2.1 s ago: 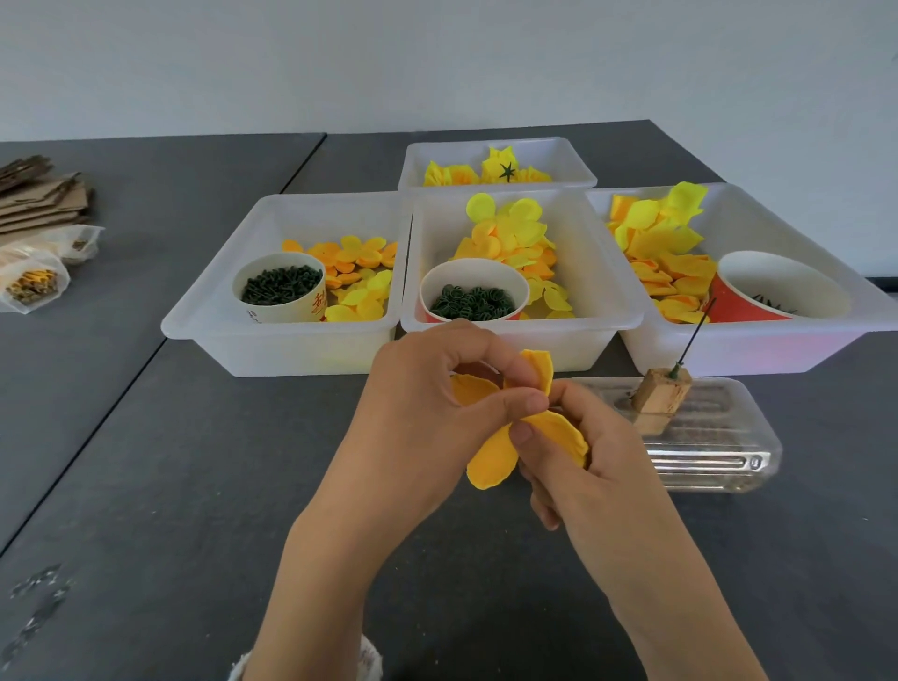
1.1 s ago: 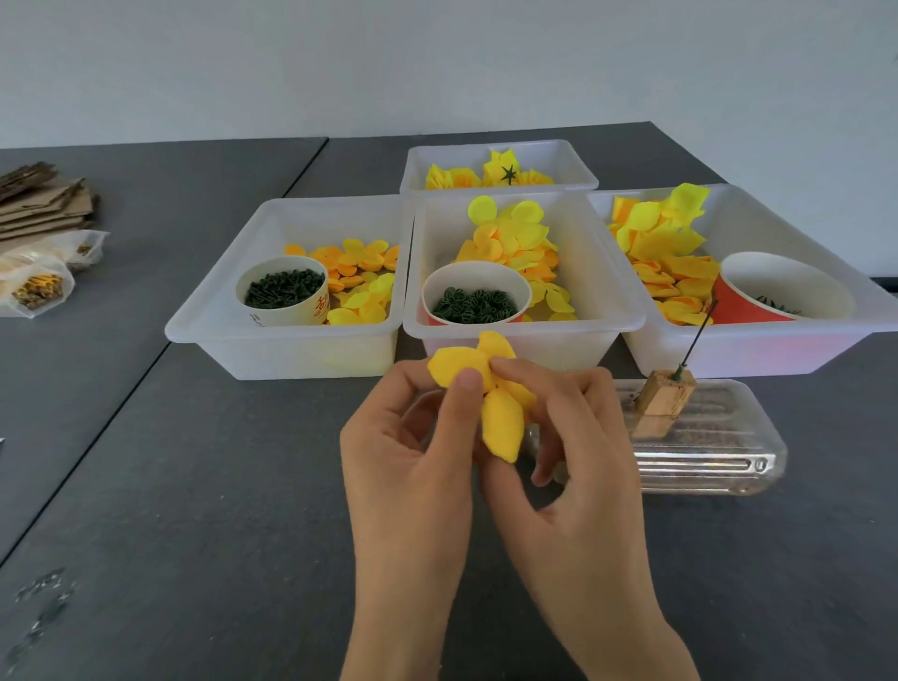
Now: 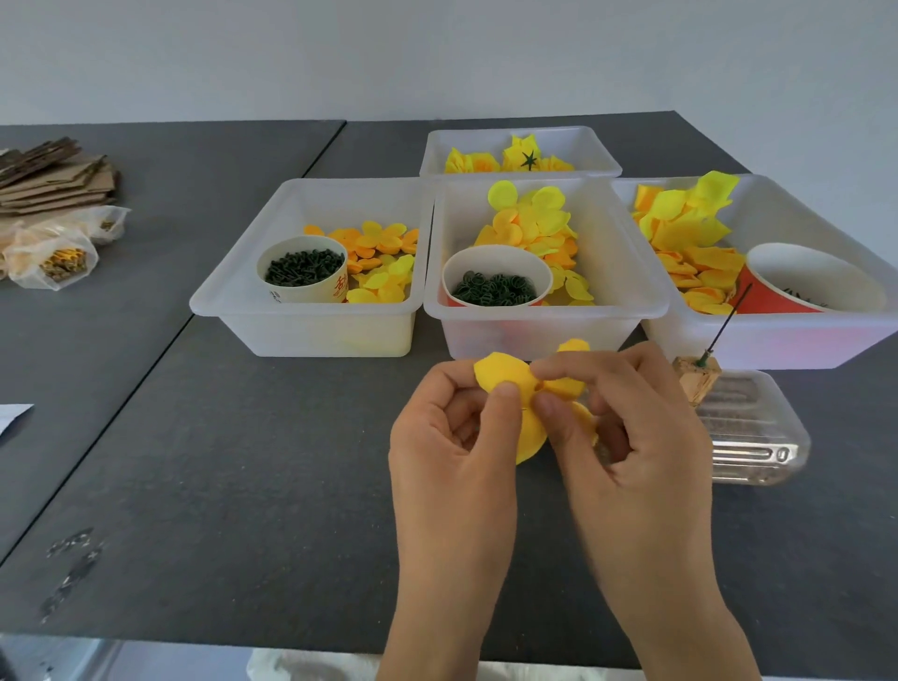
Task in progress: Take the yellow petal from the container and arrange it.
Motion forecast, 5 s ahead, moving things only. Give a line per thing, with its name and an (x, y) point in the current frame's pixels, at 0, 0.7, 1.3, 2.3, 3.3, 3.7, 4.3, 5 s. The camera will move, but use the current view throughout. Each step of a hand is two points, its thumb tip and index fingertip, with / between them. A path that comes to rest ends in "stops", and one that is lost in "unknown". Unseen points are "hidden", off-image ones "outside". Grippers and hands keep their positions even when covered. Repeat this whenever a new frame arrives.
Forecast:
orange-yellow fabric petal: (532, 396) (532, 406) (523, 419) (466, 408) (431, 396) (465, 393) (540, 422) (548, 444)
left hand: (510, 381)/(525, 374) (528, 385)/(536, 379) (504, 388)/(515, 385) (421, 380)/(442, 367) (387, 378)/(407, 366) (421, 387)/(438, 372) (538, 395)/(555, 345) (532, 411)/(575, 366)
right hand: (535, 394)/(529, 369) (544, 387)/(545, 399) (609, 368)/(584, 377) (576, 375)/(574, 450) (504, 419)/(504, 381) (524, 411)/(494, 414) (545, 396)/(527, 406) (540, 405)/(536, 401)

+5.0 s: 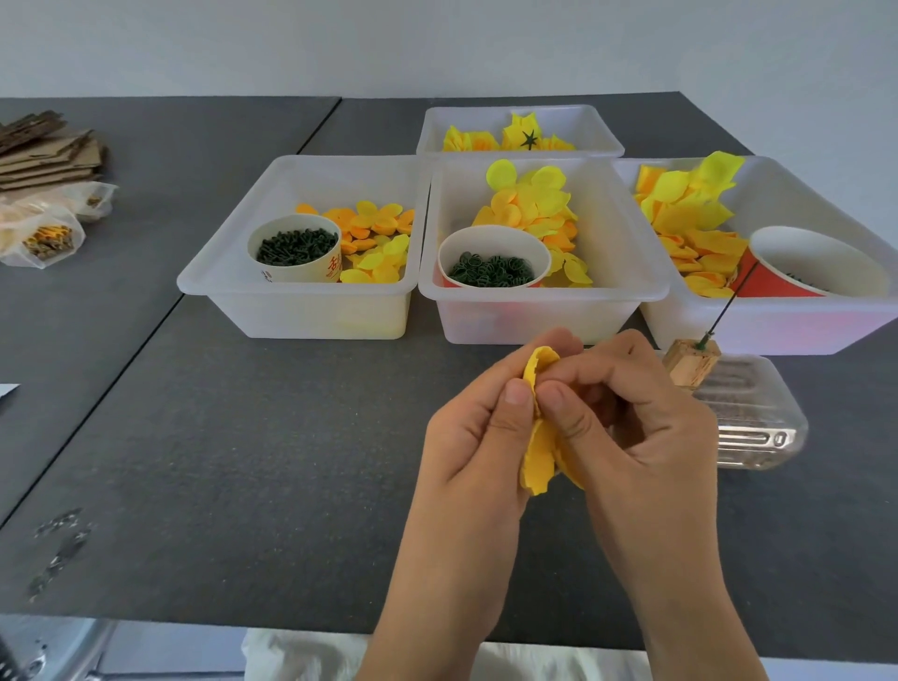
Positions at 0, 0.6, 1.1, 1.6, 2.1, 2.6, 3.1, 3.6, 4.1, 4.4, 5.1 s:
orange-yellow fabric petal: (543, 425) (485, 426) (485, 432) (481, 403) (492, 390) (465, 380) (413, 376) (415, 387) (405, 378) (317, 333) (266, 370)
lemon-yellow fabric petal: hidden hidden hidden hidden (534, 372) (509, 339) (437, 343) (440, 390) (428, 367) (348, 281) (263, 275)
left hand: (527, 392)/(572, 346) (448, 372)/(499, 341) (466, 379)/(521, 350) (490, 362)/(522, 343) (486, 381)/(517, 330) (439, 378)/(465, 330) (439, 344)/(449, 339) (409, 352)/(434, 369) (385, 357)/(399, 361) (278, 320)/(316, 329) (234, 364)/(254, 338)
right hand: (535, 385)/(532, 381) (458, 481)/(457, 466) (470, 471)/(459, 461) (478, 407)/(480, 435) (573, 337)/(531, 356) (566, 308)/(533, 321) (473, 307)/(461, 327) (425, 418)/(416, 362) (434, 376)/(424, 358) (376, 256)/(371, 260) (330, 202)/(336, 182)

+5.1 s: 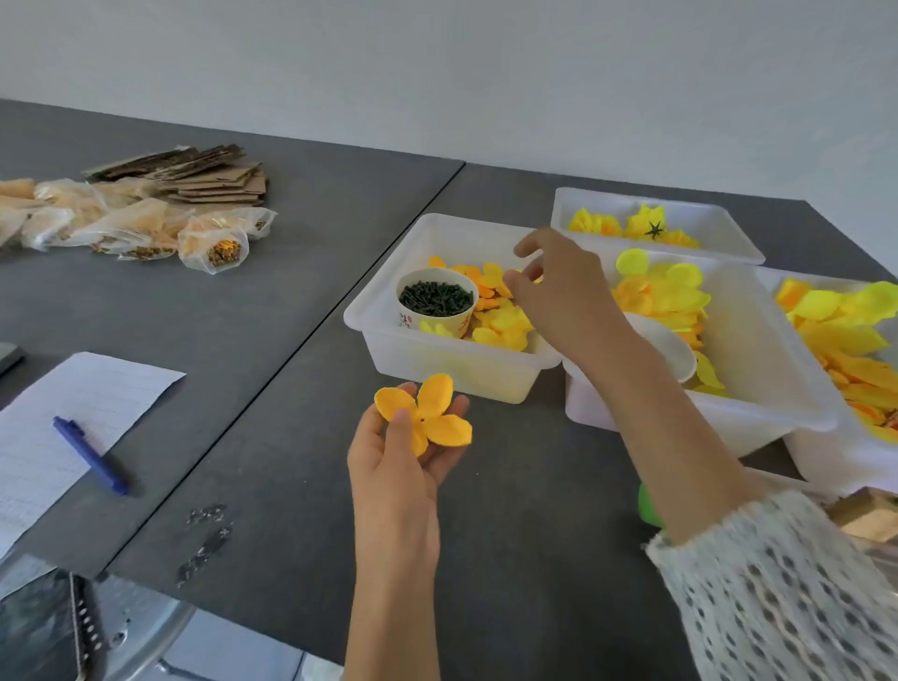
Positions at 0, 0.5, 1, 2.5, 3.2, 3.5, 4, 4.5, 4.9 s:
orange-yellow fabric petal: (422, 417) (548, 443) (632, 496) (640, 478) (667, 465) (680, 470) (654, 468) (680, 474) (733, 456)
lemon-yellow fabric petal: hidden hidden hidden hidden hidden hidden hidden (734, 467) (709, 455)
left hand: (397, 405)/(417, 385) (484, 385)/(571, 386) (561, 411)/(653, 425) (681, 504)/(668, 427) (705, 505)/(688, 397) (717, 507)/(724, 436) (680, 495)/(677, 445) (680, 462)/(696, 451) (762, 465)/(781, 442)
right hand: (506, 274)/(511, 256) (532, 482)/(536, 474) (598, 540)/(604, 521) (642, 478)/(647, 469) (684, 506)/(690, 511) (730, 482)/(742, 514) (690, 467)/(707, 491) (793, 453)/(803, 484) (743, 423)/(791, 488)

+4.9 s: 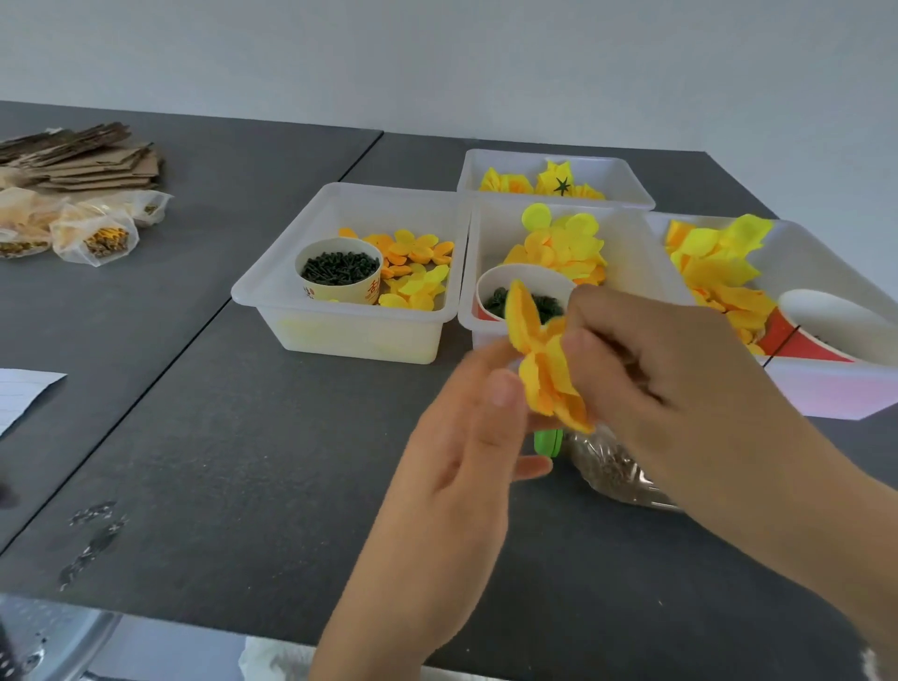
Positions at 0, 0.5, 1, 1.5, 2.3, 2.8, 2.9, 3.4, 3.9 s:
orange-yellow fabric petal: (544, 365) (486, 373) (437, 373) (418, 373) (486, 366) (371, 395) (360, 393) (431, 402) (509, 430)
lemon-yellow fabric petal: (545, 373) (535, 369) (550, 389) (515, 407) (552, 374) (512, 411) (517, 293) (378, 289) (378, 289)
left hand: (548, 365)/(582, 346) (454, 382)/(510, 387) (405, 372)/(461, 383) (382, 376)/(435, 379) (499, 366)/(484, 390) (394, 368)/(375, 420) (391, 370)/(371, 409) (463, 396)/(465, 397) (598, 481)/(575, 439)
right hand: (558, 336)/(598, 388) (543, 343)/(538, 385) (592, 374)/(584, 423) (558, 398)/(558, 444) (494, 365)/(518, 344) (464, 392)/(491, 435) (485, 293)/(509, 339) (422, 368)/(423, 360) (495, 467)/(497, 435)

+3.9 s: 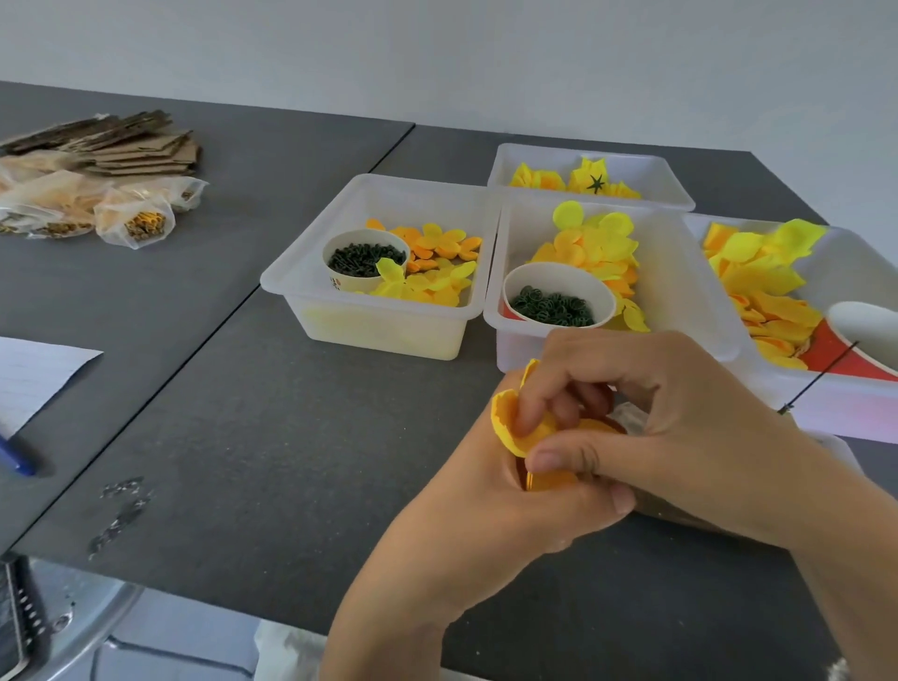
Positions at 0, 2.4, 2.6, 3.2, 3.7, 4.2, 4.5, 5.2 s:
orange-yellow fabric petal: (533, 435) (534, 420) (577, 463) (573, 422) (591, 443) (606, 447) (599, 451) (603, 456)
left hand: (626, 495)/(602, 449) (578, 446)/(611, 434) (608, 493)/(629, 485) (594, 376)/(571, 394) (614, 398)/(599, 385) (622, 403)/(614, 388) (618, 402)/(603, 392) (635, 407)/(613, 394)

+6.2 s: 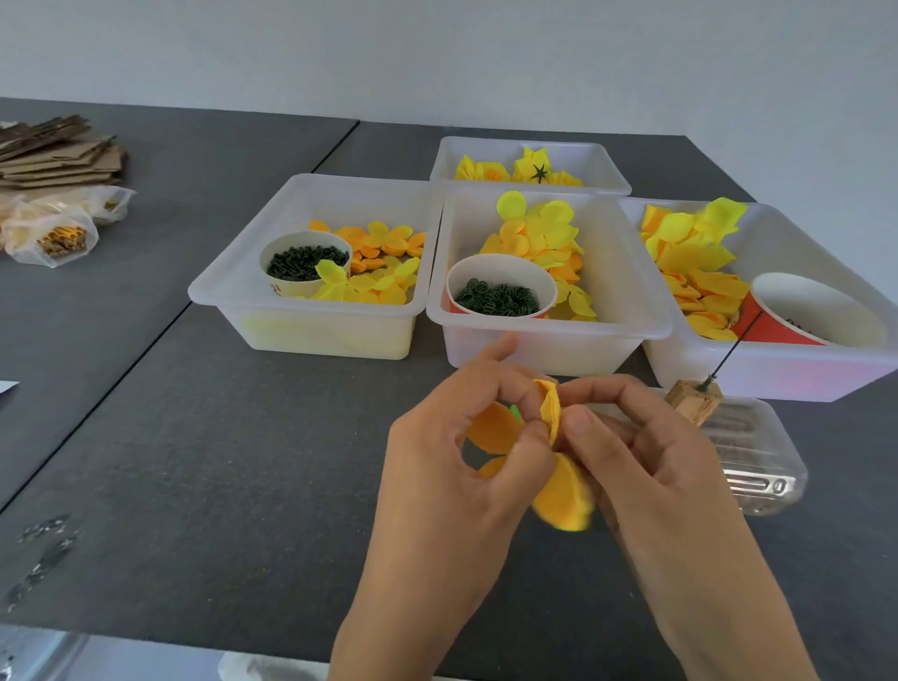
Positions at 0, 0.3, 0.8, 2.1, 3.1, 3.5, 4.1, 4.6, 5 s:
orange-yellow fabric petal: (542, 452) (558, 456) (559, 471) (565, 404) (601, 418) (579, 427) (670, 446) (541, 525) (530, 535)
lemon-yellow fabric petal: hidden hidden (573, 430) (537, 395) (529, 411) (527, 416) (361, 418) (433, 429) (360, 274)
left hand: (547, 427)/(552, 430) (570, 427)/(569, 430) (563, 445)/(564, 441) (544, 389)/(536, 408) (531, 388)/(518, 416) (572, 403)/(558, 399) (369, 380)/(387, 383) (440, 389)/(453, 416) (354, 250)/(350, 265)
right hand: (555, 404)/(543, 403) (552, 406)/(541, 408) (553, 426)/(544, 435) (552, 405)/(551, 423) (608, 391)/(606, 426) (555, 405)/(560, 435) (665, 390)/(651, 440) (520, 509)/(510, 505) (509, 522)/(501, 517)

